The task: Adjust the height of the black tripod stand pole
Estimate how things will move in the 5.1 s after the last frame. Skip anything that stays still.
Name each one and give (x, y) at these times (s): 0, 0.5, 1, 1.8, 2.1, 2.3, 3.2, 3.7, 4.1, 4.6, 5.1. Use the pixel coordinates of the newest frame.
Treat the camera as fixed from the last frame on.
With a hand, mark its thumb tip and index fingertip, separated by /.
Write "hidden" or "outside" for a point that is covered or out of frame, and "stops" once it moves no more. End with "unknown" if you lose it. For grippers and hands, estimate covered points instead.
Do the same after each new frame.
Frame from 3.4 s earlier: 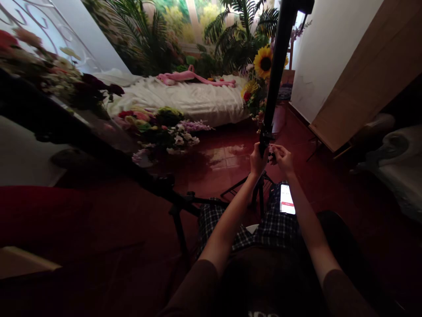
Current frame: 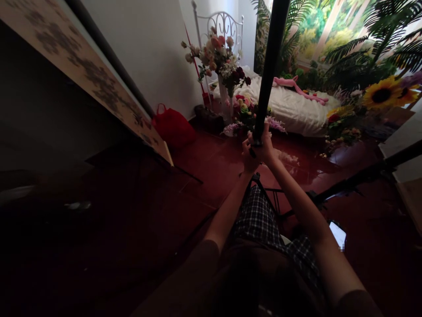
black tripod stand: (366, 176) (366, 176) (366, 176) (366, 176) (366, 176) (366, 176) (366, 176) (381, 161) (383, 162) stops
black tripod stand: (259, 126) (262, 125) (261, 126) (260, 126) (260, 127) (260, 127) (259, 135) stops
right hand: (249, 131)/(257, 116) (248, 131)/(257, 118) (263, 161)/(263, 149) (266, 164)/(267, 157) (270, 155)/(265, 167) (273, 154)/(265, 169) (350, 192)/(340, 192) (363, 198)/(351, 196) (365, 189)/(351, 194) (354, 192)/(357, 195) (344, 175)/(350, 172)

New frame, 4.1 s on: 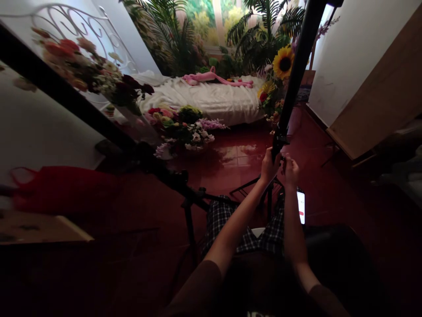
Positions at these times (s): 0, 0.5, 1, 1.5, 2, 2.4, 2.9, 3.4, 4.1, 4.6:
black tripod stand: (283, 126) (284, 127) (283, 129) (281, 133) (282, 131) (281, 132) stops
left hand: (279, 153)/(276, 150) (280, 153)/(277, 149) (280, 154)/(277, 147) (280, 153)/(277, 148) (279, 153)/(278, 148) (279, 153)/(277, 149) (279, 153)/(277, 148) (279, 154)/(277, 149) (279, 154)/(277, 149) (260, 177)/(263, 177)
right hand: (288, 153)/(285, 162) (285, 160)/(288, 160) (266, 150)/(272, 145) (268, 113)/(277, 126) unknown

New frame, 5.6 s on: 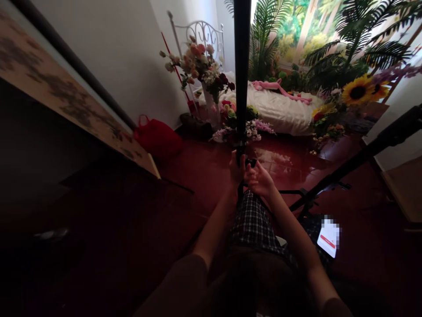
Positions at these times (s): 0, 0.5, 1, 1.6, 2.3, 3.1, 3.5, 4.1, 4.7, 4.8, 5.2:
black tripod stand: (343, 171) (343, 171) (343, 171) (343, 171) (343, 171) (343, 171) (343, 171) (343, 171) (343, 171) (358, 156) (353, 157)
left hand: (243, 155)/(242, 153) (243, 154)/(242, 153) (243, 155)/(242, 154) (244, 149)/(244, 149) (243, 116)/(245, 119) (244, 115)/(247, 114) (248, 139)/(245, 137) (250, 151)/(236, 141) (333, 179)/(331, 167) (338, 176)/(335, 168) (335, 174)/(330, 172)
right hand: (256, 163)/(247, 166) (252, 158)/(257, 160) (249, 159)/(250, 169) (241, 173)/(245, 162) (253, 168)/(253, 156) (254, 153)/(253, 170) (252, 155)/(251, 172) (334, 186)/(328, 188) (343, 190)/(336, 190) (345, 191)/(336, 191) (356, 180)/(342, 193)

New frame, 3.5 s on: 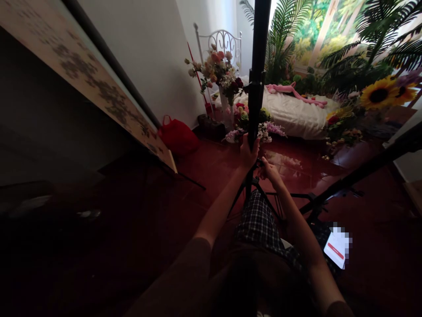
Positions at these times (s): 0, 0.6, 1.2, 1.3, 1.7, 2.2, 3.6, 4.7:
black tripod stand: (356, 176) (356, 176) (356, 176) (374, 162) (369, 163) (368, 163) (368, 168) (372, 162)
left hand: (259, 139)/(256, 137) (260, 151)/(248, 141) (345, 185)/(343, 172) (351, 182)/(348, 174) (348, 180)/(342, 177) (350, 180)/(343, 177) (349, 182)/(342, 176) (342, 179)/(340, 176)
right hand: (261, 155)/(260, 171) (345, 192)/(339, 194) (356, 197)/(348, 197) (357, 198)/(347, 198) (371, 188)/(354, 201) (362, 184)/(351, 194) (373, 137)/(380, 132) (346, 168)/(352, 160)

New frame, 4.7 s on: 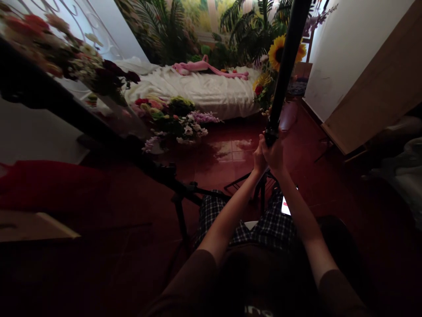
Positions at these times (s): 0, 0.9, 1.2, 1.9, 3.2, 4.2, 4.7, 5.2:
black tripod stand: (274, 122) (275, 121) (275, 120) (273, 131) stops
black tripod stand: (129, 150) (129, 150) (129, 150) (129, 150) (120, 135) (132, 140) (127, 132) (122, 134)
left hand: (270, 145)/(268, 143) (273, 145)/(269, 143) (273, 145)/(269, 143) (217, 183)/(218, 181) (149, 156)/(157, 160) (159, 154)/(150, 156) (160, 155)/(151, 156) (158, 155)/(158, 157)
right hand: (262, 135)/(265, 125) (279, 146)/(279, 146) (276, 149)/(278, 150) (280, 150)/(283, 150) (172, 166)/(172, 170) unknown

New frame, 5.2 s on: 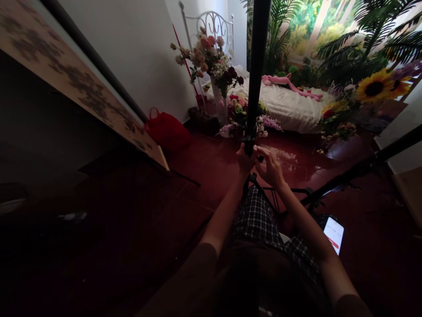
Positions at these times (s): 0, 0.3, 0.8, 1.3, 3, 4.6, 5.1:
black tripod stand: (363, 166) (363, 166) (363, 166) (363, 166) (366, 159) (371, 161) (372, 156)
black tripod stand: (251, 125) (250, 126) (250, 125) (251, 127) (243, 134) stops
left hand: (255, 145)/(252, 146) (254, 145)/(251, 145) (254, 145)/(251, 145) (247, 155)/(248, 147) (347, 177)/(343, 172) stops
right hand: (256, 162)/(256, 146) (259, 167)/(258, 155) (261, 152)/(264, 146) (292, 171)/(290, 168) unknown

